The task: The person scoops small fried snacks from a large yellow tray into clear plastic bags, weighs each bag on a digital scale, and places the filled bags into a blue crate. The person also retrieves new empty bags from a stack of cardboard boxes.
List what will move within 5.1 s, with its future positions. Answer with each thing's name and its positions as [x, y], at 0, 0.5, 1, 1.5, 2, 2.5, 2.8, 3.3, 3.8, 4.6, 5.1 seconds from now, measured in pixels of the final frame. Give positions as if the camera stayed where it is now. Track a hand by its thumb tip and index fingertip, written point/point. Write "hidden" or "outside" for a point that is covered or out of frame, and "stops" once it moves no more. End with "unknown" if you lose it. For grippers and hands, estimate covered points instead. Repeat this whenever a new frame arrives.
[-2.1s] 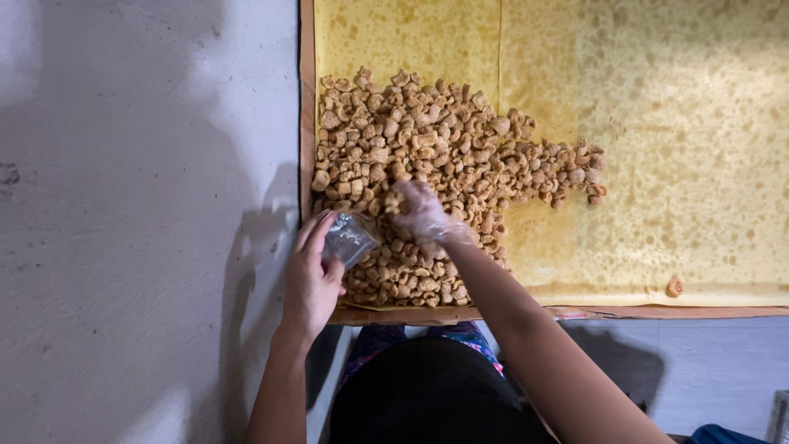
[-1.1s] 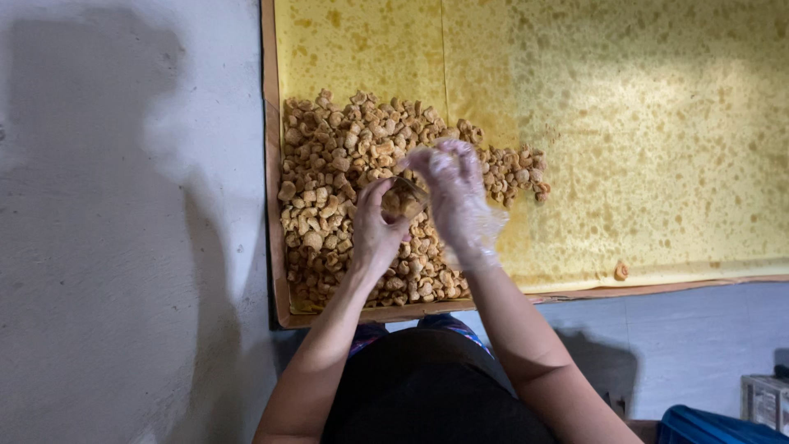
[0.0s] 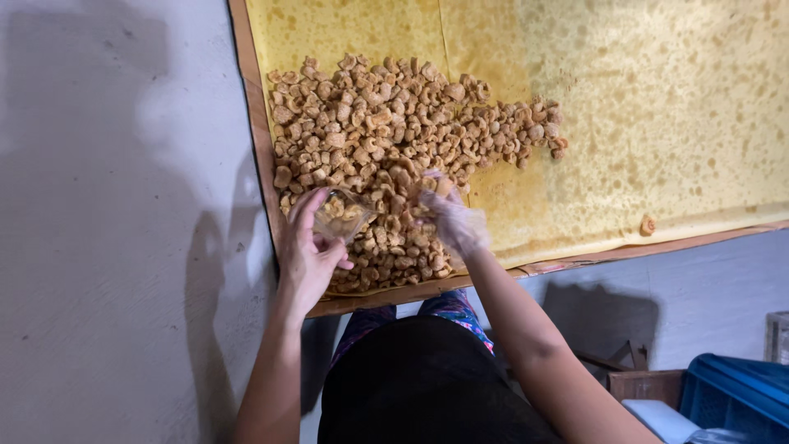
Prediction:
clear plastic snack pouch: [343, 215] [396, 209] [398, 219] [405, 243] [409, 237] [401, 226] [400, 227] [429, 213] [410, 235] [387, 241] [378, 267]
left hand: [340, 240]/[322, 191] [411, 236]/[380, 188] [394, 240]/[383, 202] [386, 254]/[393, 201] [388, 257]/[390, 213] [376, 254]/[380, 212] [393, 253]/[390, 200] [434, 245]/[412, 190] [398, 249]/[393, 207] [366, 264]/[365, 225] [372, 288]/[368, 235]
right hand: [422, 196]/[424, 176] [432, 201]/[426, 170] [414, 179]/[415, 193] [495, 220]/[502, 215] [552, 162]/[566, 169] [434, 219]/[428, 205] [465, 192]/[461, 182] [461, 186]/[457, 169] [609, 148]/[585, 134] [457, 227]/[455, 216] [453, 224]/[453, 205]

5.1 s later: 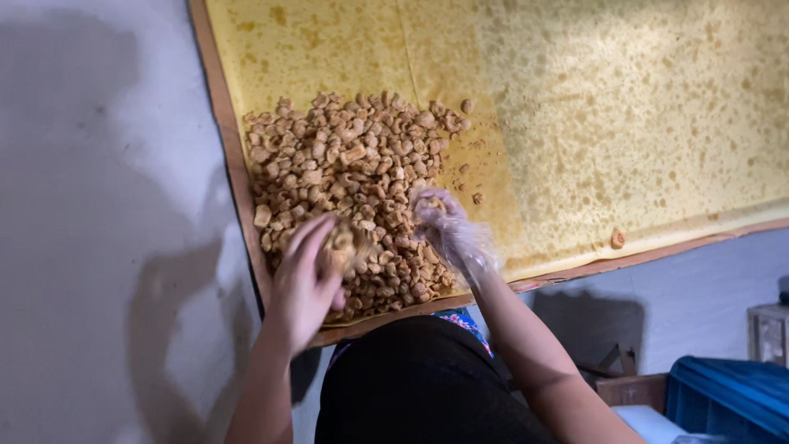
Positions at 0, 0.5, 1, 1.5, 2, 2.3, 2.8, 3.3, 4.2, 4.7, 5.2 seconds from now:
clear plastic snack pouch: [344, 249] [371, 231] [366, 240] [343, 235] [343, 246] [343, 259] [368, 219] [344, 232] [339, 228] [376, 245] outside
left hand: [339, 270]/[333, 219] [361, 257]/[355, 214] [349, 265]/[351, 220] [327, 258]/[326, 217] [327, 256]/[326, 215] [333, 277]/[337, 225] [353, 240]/[349, 199] [331, 246]/[326, 201] [316, 248]/[320, 207] [351, 256]/[378, 227] outside
right hand: [419, 207]/[419, 190] [387, 203]/[391, 181] [493, 180]/[502, 174] [478, 117]/[489, 108] [397, 166]/[389, 156] [391, 218]/[383, 202] [395, 205]/[388, 164] [451, 198]/[450, 191] [454, 228]/[454, 227] [467, 293]/[468, 289] outside

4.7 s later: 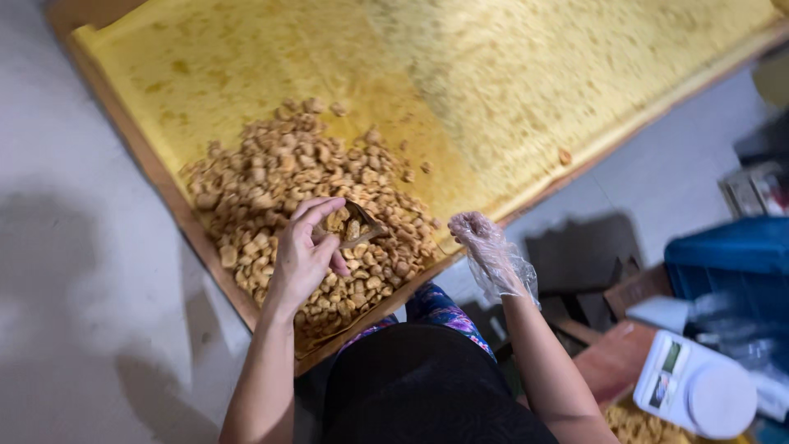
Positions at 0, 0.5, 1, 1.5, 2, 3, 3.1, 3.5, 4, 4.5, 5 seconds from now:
clear plastic snack pouch: [355, 226] [590, 291] [781, 442] outside outside outside outside outside outside outside [723, 420]
left hand: [334, 237]/[344, 203] [602, 304]/[646, 292] outside outside outside [441, 206]/[430, 179] [509, 206]/[516, 199] outside outside outside outside
right hand: [453, 228]/[454, 224] [599, 336]/[599, 332] outside outside outside outside outside outside outside outside outside

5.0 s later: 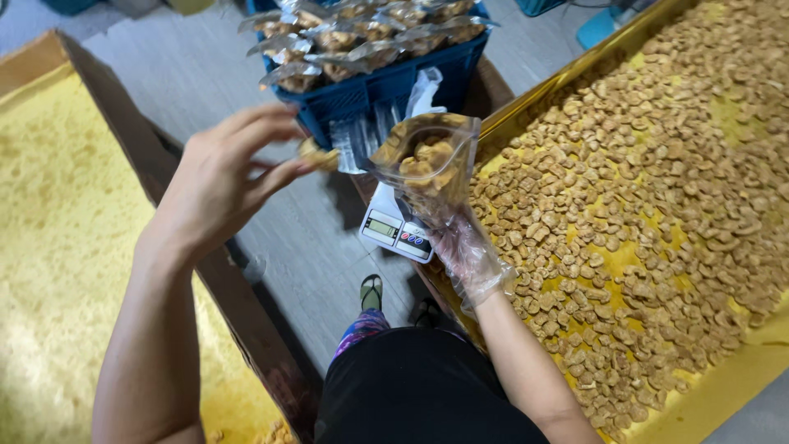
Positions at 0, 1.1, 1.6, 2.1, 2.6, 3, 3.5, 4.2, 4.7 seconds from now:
clear plastic snack pouch: [429, 166] [421, 199] [422, 287] [419, 283] [418, 283] [404, 289] [396, 292] [386, 287] [382, 294]
left hand: [287, 181]/[283, 147] [410, 170]/[412, 160] [437, 234]/[419, 236] [426, 230]/[406, 231] [420, 215]/[427, 226] [411, 270]/[439, 247] [400, 259]/[419, 249] [223, 441]/[216, 435] [369, 265]/[366, 251]
right hand: [457, 209]/[444, 194] [426, 261]/[431, 230] [432, 238]/[429, 218] [423, 222]/[424, 211] [459, 242]/[434, 216] [480, 216]/[442, 202] [427, 238]/[410, 210] [396, 236]/[372, 211] [392, 240]/[380, 209]

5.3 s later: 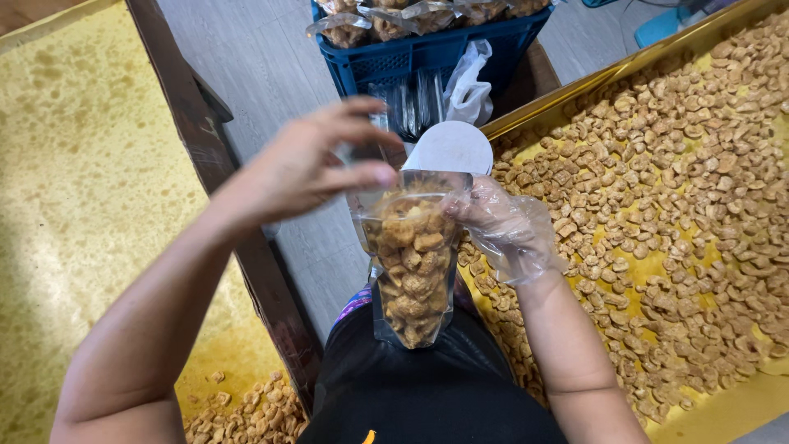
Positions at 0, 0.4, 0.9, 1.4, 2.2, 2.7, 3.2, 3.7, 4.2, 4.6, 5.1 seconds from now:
clear plastic snack pouch: [414, 261] [416, 260] [415, 261] [419, 261] [417, 258] [420, 257] [431, 258] [426, 256] [437, 261] [442, 264] [451, 275]
left hand: [386, 182]/[381, 151] [320, 138]/[328, 98] [399, 230]/[387, 215] [336, 113]/[324, 93] [356, 75]/[310, 53] [426, 227]/[405, 208] [431, 196]/[418, 189] [453, 195]/[444, 180] [394, 209]/[380, 202] [402, 201]/[394, 204] [458, 209]/[445, 208]
right hand: [449, 205]/[434, 166] [448, 208]/[417, 177] [448, 210]/[431, 167] [449, 209]/[431, 171] [451, 209]/[425, 179] [450, 205]/[433, 172] [444, 210]/[441, 203] [456, 197]/[454, 197] [463, 196]/[456, 194] [471, 208]/[464, 198] [477, 213]/[471, 209]

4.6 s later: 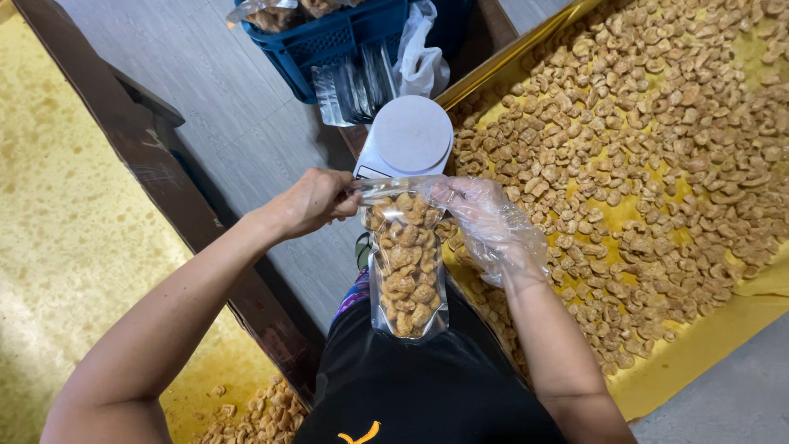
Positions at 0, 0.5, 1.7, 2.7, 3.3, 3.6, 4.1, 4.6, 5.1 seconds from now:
clear plastic snack pouch: [406, 258] [416, 267] hidden outside hidden hidden hidden hidden hidden
empty clear plastic pouch: hidden hidden hidden hidden hidden hidden [343, 80] [307, 168] [313, 246]
left hand: [359, 197]/[352, 200] [417, 195]/[405, 196] unknown
right hand: [429, 193]/[420, 183] [435, 197]/[429, 194] [465, 91]/[455, 98] [454, 38]/[443, 51] [421, 53]/[415, 62] [343, 40]/[353, 30] [392, 70]/[396, 57] [298, 99]/[264, 68] [245, 244]/[205, 230]

